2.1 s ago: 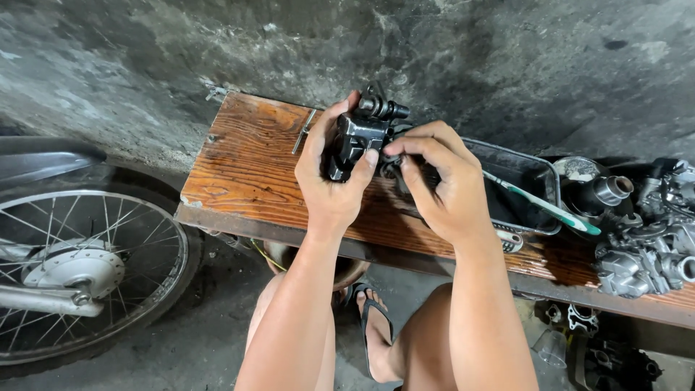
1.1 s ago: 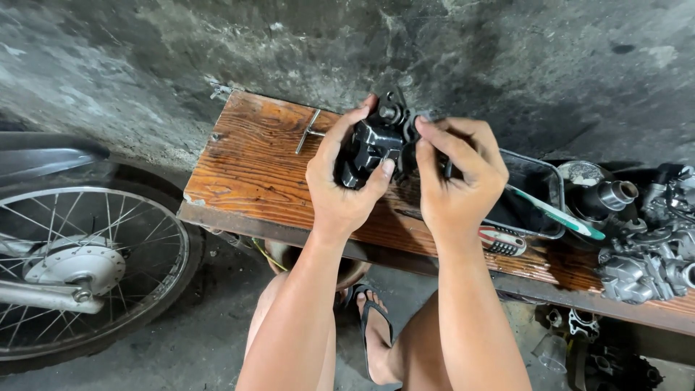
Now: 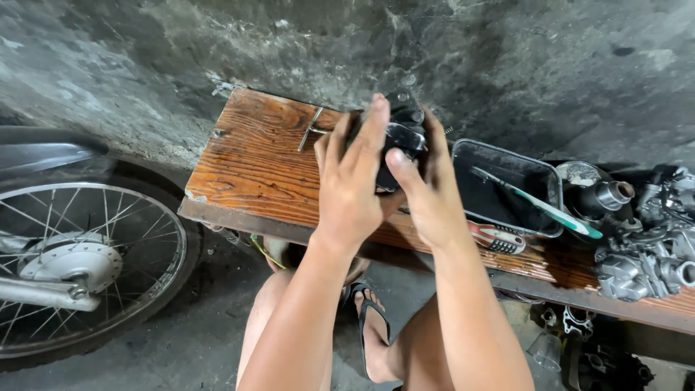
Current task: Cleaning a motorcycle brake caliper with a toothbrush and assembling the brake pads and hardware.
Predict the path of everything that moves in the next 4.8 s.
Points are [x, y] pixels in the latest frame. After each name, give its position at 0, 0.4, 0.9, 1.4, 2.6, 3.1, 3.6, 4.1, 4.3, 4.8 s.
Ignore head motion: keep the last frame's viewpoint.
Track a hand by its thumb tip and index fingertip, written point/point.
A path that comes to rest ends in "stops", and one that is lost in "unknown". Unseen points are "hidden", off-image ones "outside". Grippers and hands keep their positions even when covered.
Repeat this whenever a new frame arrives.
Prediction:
black brake caliper: [397, 143] [425, 140] [440, 140] [447, 142] [420, 157] [402, 166] [392, 162] [396, 162] [398, 165] [396, 172]
left hand: [408, 169]/[384, 107] [436, 196]/[409, 113] [437, 195]/[426, 149] [442, 187]/[431, 154] [362, 125]/[402, 106] [386, 135]/[394, 125] [369, 127]/[380, 118] [378, 128]/[390, 123] [380, 130]/[392, 127] [378, 124]/[411, 130]
right hand: [395, 151]/[418, 105] [455, 121]/[424, 114] [471, 126]/[440, 115] [475, 128]/[454, 122] [442, 143]/[430, 126] [435, 125]/[419, 104] [386, 208]/[398, 125] [398, 197]/[404, 132] [399, 197]/[414, 130] [372, 221]/[389, 120]

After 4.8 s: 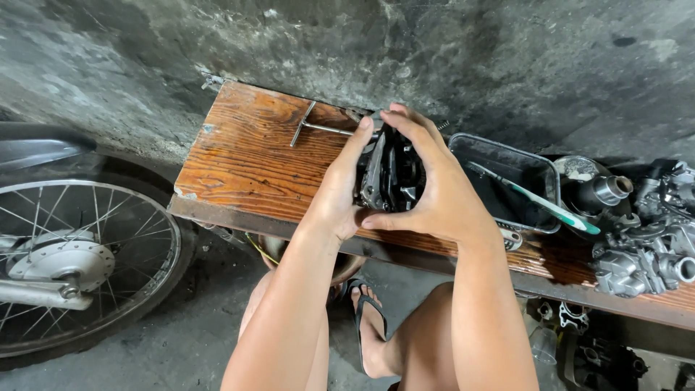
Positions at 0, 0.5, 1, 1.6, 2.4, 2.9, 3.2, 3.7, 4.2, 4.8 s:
black brake caliper: [389, 168] [391, 172] [391, 170] [388, 166] [386, 157] [376, 154] [375, 156] [376, 156] [369, 151] [380, 157]
left hand: [369, 119]/[404, 125] [375, 147]/[387, 133] [376, 136]/[388, 130] [372, 134]/[387, 125] [386, 144]/[381, 113] [377, 144]/[366, 109] [358, 139]/[364, 113] [354, 135]/[359, 113] [341, 128]/[349, 113] [361, 124]/[374, 119]
right hand: [364, 220]/[381, 115] [375, 212]/[379, 121] [380, 210]/[382, 121] [378, 215]/[389, 116] [401, 165]/[405, 118] [383, 172]/[398, 121] [385, 171]/[405, 125] [384, 175]/[408, 110] [381, 159]/[402, 129] [388, 196]/[393, 111]

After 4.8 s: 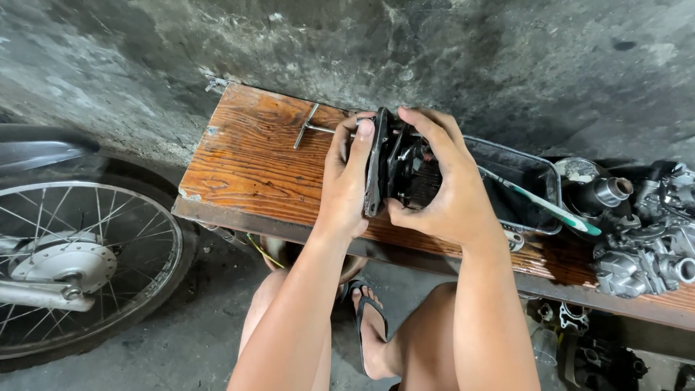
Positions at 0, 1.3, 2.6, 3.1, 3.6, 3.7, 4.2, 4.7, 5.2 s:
black brake caliper: [384, 159] [381, 157] [374, 143] [365, 150] [378, 149] [377, 149] [374, 144] [365, 136] [368, 138]
left hand: [366, 126]/[378, 122] [384, 148]/[364, 120] [349, 153]/[337, 129] [336, 164]/[321, 137] [373, 172]/[329, 111] [370, 170]/[327, 112] [385, 164]/[328, 105] [376, 151]/[322, 105] [377, 144]/[337, 98]
right hand: [393, 198]/[398, 113] [388, 167]/[414, 126] [398, 175]/[423, 124] [410, 162]/[411, 157] [416, 159]/[425, 148] [415, 160]/[429, 146] [416, 154]/[430, 144] [408, 144]/[413, 141] [414, 148]/[415, 144]

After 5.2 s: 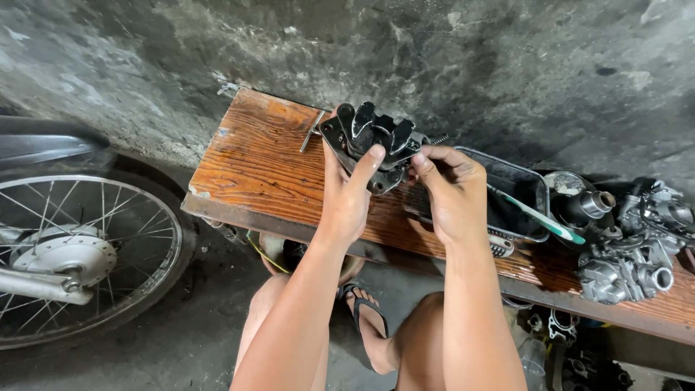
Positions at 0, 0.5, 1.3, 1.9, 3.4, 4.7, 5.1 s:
black brake caliper: [371, 144] [372, 151] [358, 139] [349, 142] [359, 143] [340, 141] [325, 141]
dark brake pad: hidden hidden [356, 155] [355, 156] [403, 217] [412, 179] [408, 178]
left hand: [380, 149]/[344, 106] [357, 139]/[338, 111] [311, 134]/[309, 106] [295, 140]/[298, 110] [360, 150]/[319, 117] [347, 140]/[299, 117] [334, 141]/[288, 121]
right hand: [413, 155]/[415, 151] [422, 152]/[417, 151] [373, 179]/[389, 151] [381, 168]/[389, 164] [402, 141]/[396, 142] [399, 151]/[409, 137] [394, 168]/[394, 164]

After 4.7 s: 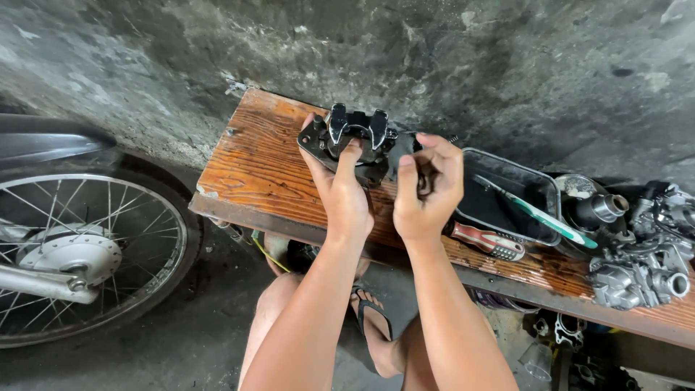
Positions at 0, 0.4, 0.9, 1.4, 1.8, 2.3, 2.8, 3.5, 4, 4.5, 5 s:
black brake caliper: [350, 141] [335, 142] [335, 141] [334, 143] [342, 144] [354, 144] [366, 146] [367, 139] [359, 135] [363, 144] [364, 144]
dark brake pad: [424, 180] [419, 179] [420, 185] [436, 167] [453, 157] [444, 171] [453, 175] [373, 168] [370, 169] [366, 154] [371, 155]
left hand: [357, 140]/[309, 118] [344, 141]/[297, 121] [345, 143]/[300, 118] [344, 143]/[299, 119] [353, 143]/[306, 118] [353, 148]/[318, 119] [335, 152]/[327, 120] [328, 165]/[341, 127] [318, 158]/[340, 111] [323, 142]/[329, 114] [371, 154]/[326, 120]
right hand: [410, 152]/[420, 137] [405, 169]/[405, 165] [401, 168]/[386, 145] [435, 142]/[429, 129] [482, 141]/[472, 132] [454, 142]/[440, 116] [410, 158]/[445, 131] [361, 145]/[357, 151] [358, 161]/[346, 153] [418, 154]/[423, 144] [408, 161]/[413, 121]

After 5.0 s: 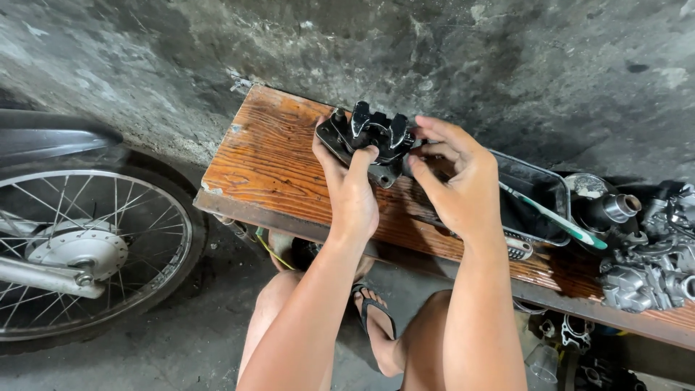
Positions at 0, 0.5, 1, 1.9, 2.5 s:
black brake caliper: [369, 141] [351, 145] [339, 140] [346, 138] [355, 141]
grey brake pad: [410, 155] [409, 158] [390, 148] [395, 145] [386, 135]
left hand: [376, 150]/[331, 117] [364, 157]/[322, 115] [353, 152]/[307, 113] [354, 155]/[311, 112] [369, 155]/[337, 112]
right hand: [413, 158]/[419, 118] [394, 166]/[399, 150] [398, 148]/[401, 143] [398, 143]/[406, 142] [384, 145]/[394, 138]

